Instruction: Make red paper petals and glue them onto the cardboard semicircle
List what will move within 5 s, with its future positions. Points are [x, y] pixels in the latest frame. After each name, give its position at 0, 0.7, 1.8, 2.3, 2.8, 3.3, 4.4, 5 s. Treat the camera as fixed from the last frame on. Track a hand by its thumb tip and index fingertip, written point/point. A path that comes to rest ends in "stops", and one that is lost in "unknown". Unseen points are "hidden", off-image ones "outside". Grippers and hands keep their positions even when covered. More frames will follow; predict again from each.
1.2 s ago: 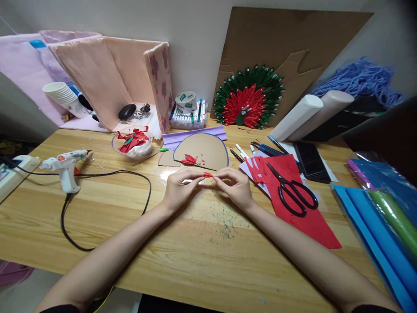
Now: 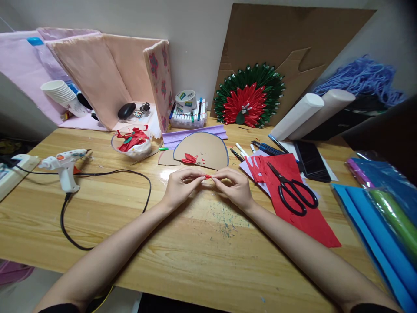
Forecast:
small red paper petal: [208, 177] [209, 178] [204, 178] [206, 176] [207, 175] [191, 156] [190, 154] [191, 151]
left hand: [205, 178]/[206, 177] [204, 180]/[208, 178] [200, 170]/[202, 170] [203, 174]/[200, 170] [206, 175]/[205, 174] [197, 158]/[196, 163] [192, 155]/[188, 157] [192, 151]/[191, 154]
right hand: [215, 180]/[212, 180] [215, 180]/[213, 180] [214, 181]/[212, 181] [214, 180]/[214, 180] [214, 180]/[214, 180] [212, 182]/[210, 178] [204, 161]/[202, 163] [194, 155]/[196, 155]

